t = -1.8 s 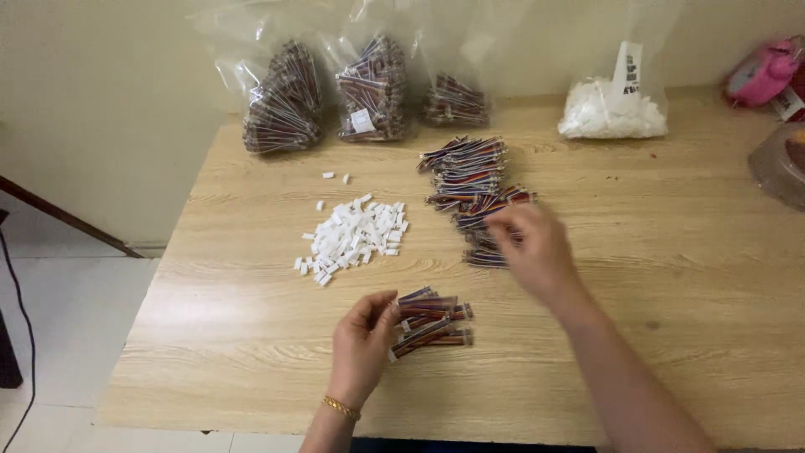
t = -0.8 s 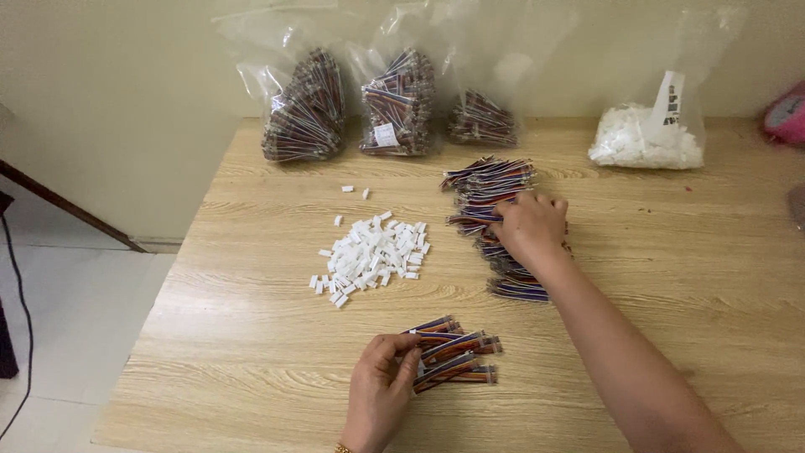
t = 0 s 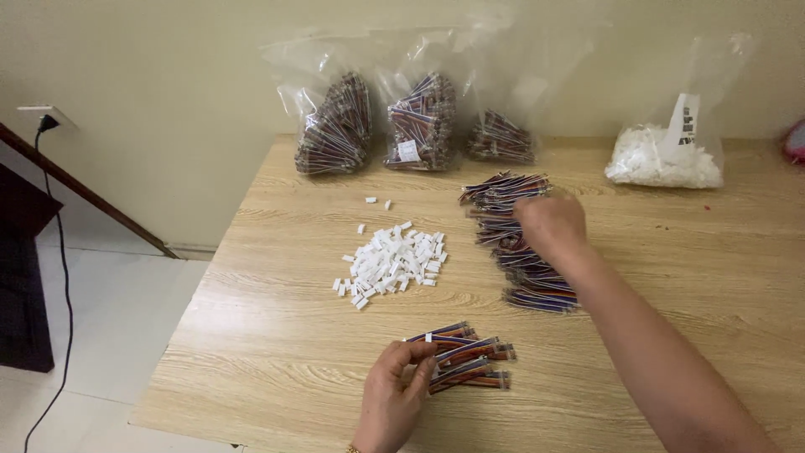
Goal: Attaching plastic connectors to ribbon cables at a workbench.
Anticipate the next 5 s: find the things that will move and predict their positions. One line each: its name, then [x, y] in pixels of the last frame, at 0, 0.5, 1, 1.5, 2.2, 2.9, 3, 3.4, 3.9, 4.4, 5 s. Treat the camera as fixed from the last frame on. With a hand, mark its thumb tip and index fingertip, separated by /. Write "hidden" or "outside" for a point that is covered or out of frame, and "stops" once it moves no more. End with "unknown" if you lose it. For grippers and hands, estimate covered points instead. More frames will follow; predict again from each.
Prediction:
multicolored ribbon cable: hidden [498, 319] [501, 394] [512, 396] [477, 391] [468, 368] [468, 370] [462, 372] [462, 375] [463, 368] [460, 375]
left hand: [431, 360]/[435, 352] [479, 342]/[475, 318] [506, 421]/[515, 404] [513, 412]/[524, 409] [485, 394]/[491, 389] [442, 381]/[442, 393] [446, 378]/[444, 388] [455, 376]/[451, 381] [456, 383]/[454, 385] [457, 374]/[455, 375] [454, 377]/[454, 384]
right hand: [537, 214]/[532, 232] [503, 299]/[490, 288] [521, 392]/[516, 382] [539, 391]/[526, 368] [497, 384]/[480, 364] [501, 357]/[489, 332] [497, 358]/[475, 341] [469, 366]/[473, 365] [469, 374]/[473, 375] stops

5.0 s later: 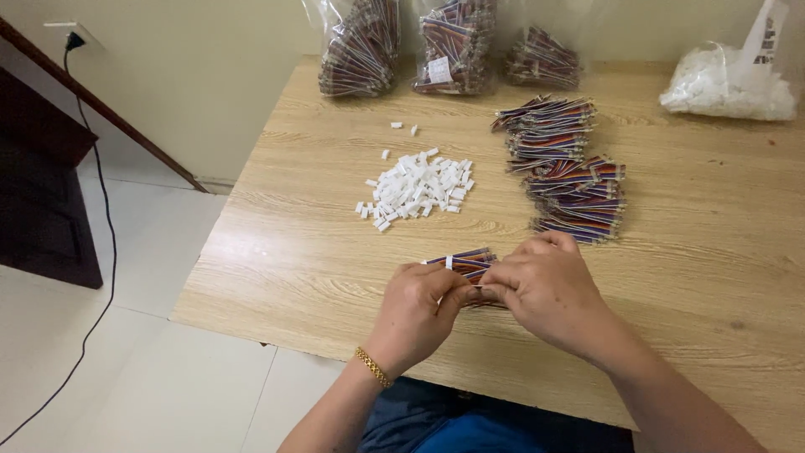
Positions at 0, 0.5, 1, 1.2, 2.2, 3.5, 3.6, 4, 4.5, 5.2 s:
multicolored ribbon cable: [477, 287] [481, 280] [480, 277] [480, 278] [483, 270] [518, 269] [518, 267] [510, 270] [504, 273] [490, 279]
white plastic connector: hidden hidden hidden hidden hidden hidden hidden [449, 230] [453, 247] [462, 278]
left hand: [471, 287]/[470, 293] [467, 281]/[476, 291] [476, 278]/[477, 280] [475, 276]/[476, 278] [461, 281]/[474, 259] [445, 215]/[449, 214] [446, 216]/[448, 217] [439, 233]/[441, 219] [448, 230]/[443, 224] [455, 278]/[465, 262]
right hand: [482, 284]/[491, 292] [492, 277]/[493, 288] [493, 277]/[491, 285] [485, 279]/[485, 287] [486, 276]/[492, 292] [521, 266]/[516, 279] [522, 266]/[517, 279] [514, 270]/[508, 280] [511, 273]/[505, 283] [490, 291]/[497, 302]

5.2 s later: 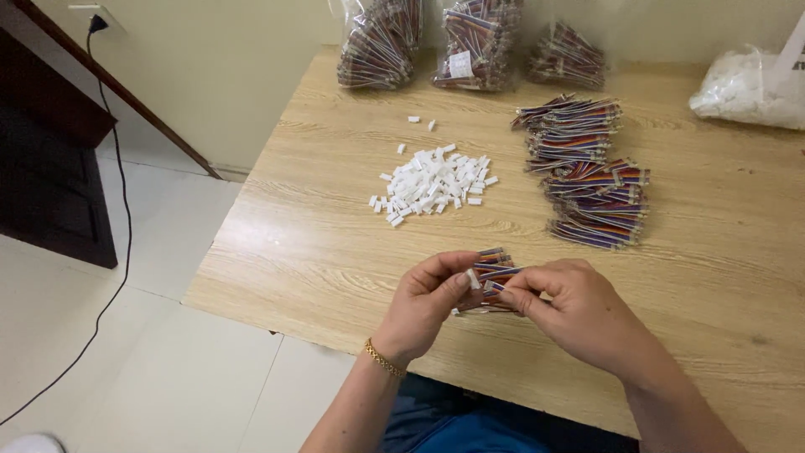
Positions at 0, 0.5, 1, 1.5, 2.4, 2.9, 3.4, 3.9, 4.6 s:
white plastic connector: [473, 278] [480, 286] [480, 285] [481, 287] [486, 288] [489, 284] stops
left hand: [467, 278]/[477, 262] [476, 280]/[489, 263] [475, 278]/[489, 262] [478, 282]/[490, 265] [479, 288]/[491, 275] [483, 284]/[494, 272] [485, 287]/[496, 278] stops

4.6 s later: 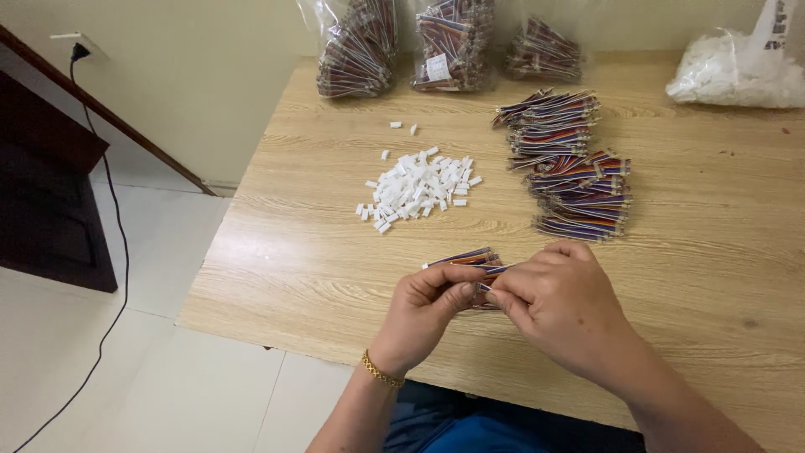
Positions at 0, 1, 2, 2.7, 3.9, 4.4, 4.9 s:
multicolored ribbon cable: [494, 278] [488, 280] [489, 282] [491, 282] [494, 286] [482, 285] [470, 284]
white plastic connector: [479, 288] [478, 283] [476, 283] [478, 285] [482, 288] [472, 283] [461, 285]
left hand: [473, 288]/[484, 277] [475, 284]/[480, 277] [476, 285]/[482, 283] [475, 287]/[483, 284] [483, 291]/[490, 284] [468, 288]/[476, 282] [456, 286]/[466, 281]
right hand: [493, 292]/[506, 306] [492, 288]/[499, 285] [493, 286]/[499, 289] [494, 287]/[501, 288] [498, 290]/[501, 288] [482, 283]/[488, 286] [472, 291]/[477, 296]

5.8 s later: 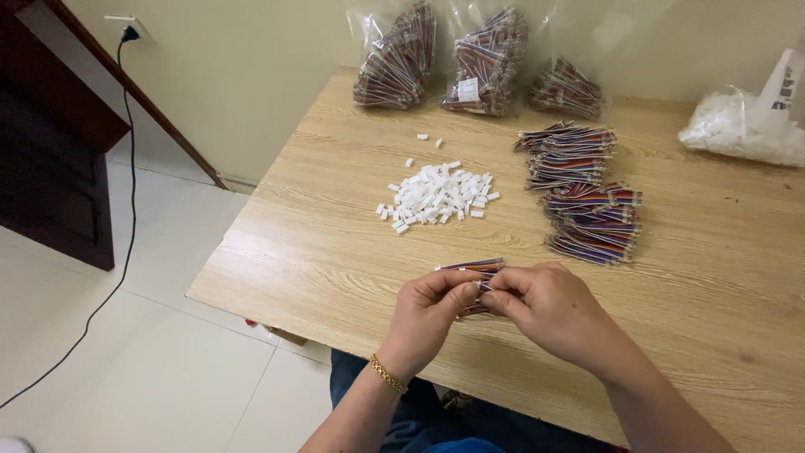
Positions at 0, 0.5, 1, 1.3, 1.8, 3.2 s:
multicolored ribbon cable: [488, 287] [495, 279] [503, 271] [495, 275] [482, 278] [488, 271]
white plastic connector: [478, 287] [485, 295] [480, 264] [474, 266] [452, 265] [459, 253]
left hand: [475, 289]/[482, 281] [482, 297]/[487, 290] [458, 273]/[473, 266] [470, 289]/[477, 280] [472, 284]/[470, 295] [456, 274]/[458, 279]
right hand: [486, 298]/[488, 303] [487, 299]/[507, 307] [514, 281]/[514, 301] [506, 285]/[509, 305] [492, 292]/[478, 283] [514, 279]/[515, 258]

